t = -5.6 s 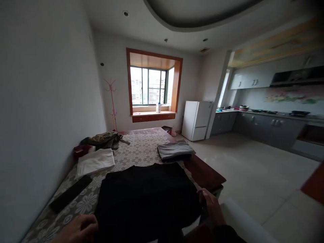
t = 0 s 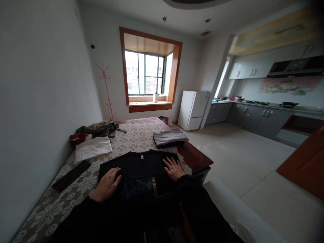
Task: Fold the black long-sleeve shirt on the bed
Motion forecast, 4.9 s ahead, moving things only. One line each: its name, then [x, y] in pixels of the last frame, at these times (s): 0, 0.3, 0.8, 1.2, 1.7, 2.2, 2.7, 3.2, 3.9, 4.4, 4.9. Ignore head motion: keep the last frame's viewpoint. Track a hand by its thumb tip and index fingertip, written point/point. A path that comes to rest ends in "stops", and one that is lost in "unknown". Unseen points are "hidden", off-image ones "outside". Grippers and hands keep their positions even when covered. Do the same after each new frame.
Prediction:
left hand: [120, 177]/[121, 171] [121, 179]/[120, 170] [120, 174]/[117, 166] [121, 175]/[115, 166] [121, 174]/[114, 166] [105, 169]/[109, 165] [104, 166]/[104, 167] [102, 164]/[102, 166] [104, 183]/[103, 181] [91, 209]/[92, 208] [86, 216]/[96, 204]
right hand: [166, 169]/[163, 161] [164, 167]/[165, 159] [172, 158]/[170, 157] [172, 155]/[172, 157] [173, 155]/[172, 155] [166, 160]/[165, 154] stops

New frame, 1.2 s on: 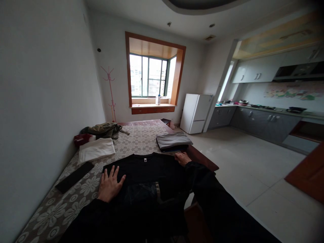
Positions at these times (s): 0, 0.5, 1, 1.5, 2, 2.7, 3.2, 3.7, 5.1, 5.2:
left hand: [124, 177]/[118, 167] [124, 177]/[117, 168] [109, 170]/[112, 167] [107, 168]/[107, 169] [105, 165]/[105, 167] [107, 184]/[106, 183] [94, 211]/[95, 210] [89, 218]/[99, 207] [125, 170]/[116, 163] [126, 169]/[116, 163]
right hand: [176, 159]/[175, 160] [177, 158]/[176, 158] [169, 163]/[168, 157] stops

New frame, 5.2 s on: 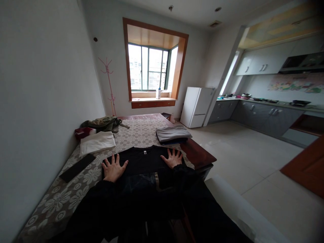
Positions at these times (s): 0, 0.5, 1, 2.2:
left hand: [127, 161]/[117, 155] [128, 160]/[117, 154] [128, 159]/[117, 153] [128, 161]/[127, 154]
right hand: [162, 156]/[169, 149] [161, 156]/[169, 149] [162, 156]/[169, 149] [160, 157]/[160, 151]

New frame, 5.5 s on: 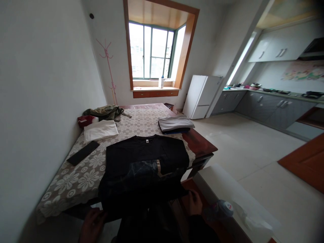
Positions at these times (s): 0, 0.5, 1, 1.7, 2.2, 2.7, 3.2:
black long-sleeve shirt: [144, 173] [146, 173] [147, 175] [146, 160] stops
left hand: [105, 213]/[106, 214] [89, 201]/[98, 195] unknown
right hand: [190, 192]/[189, 191] [208, 179]/[207, 177] [210, 165]/[209, 163] [178, 134]/[178, 134] [176, 135]/[176, 135] stops

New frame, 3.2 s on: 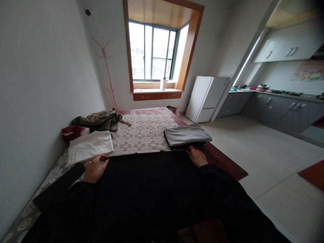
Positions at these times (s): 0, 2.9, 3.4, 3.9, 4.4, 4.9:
black long-sleeve shirt: [150, 189] [152, 193] [152, 200] [151, 211] [151, 189] [151, 187]
right hand: [187, 152]/[189, 151] [228, 219]/[222, 206] [250, 228]/[239, 210] [269, 228]/[258, 217] [200, 164]/[198, 162] [198, 165]/[198, 164]

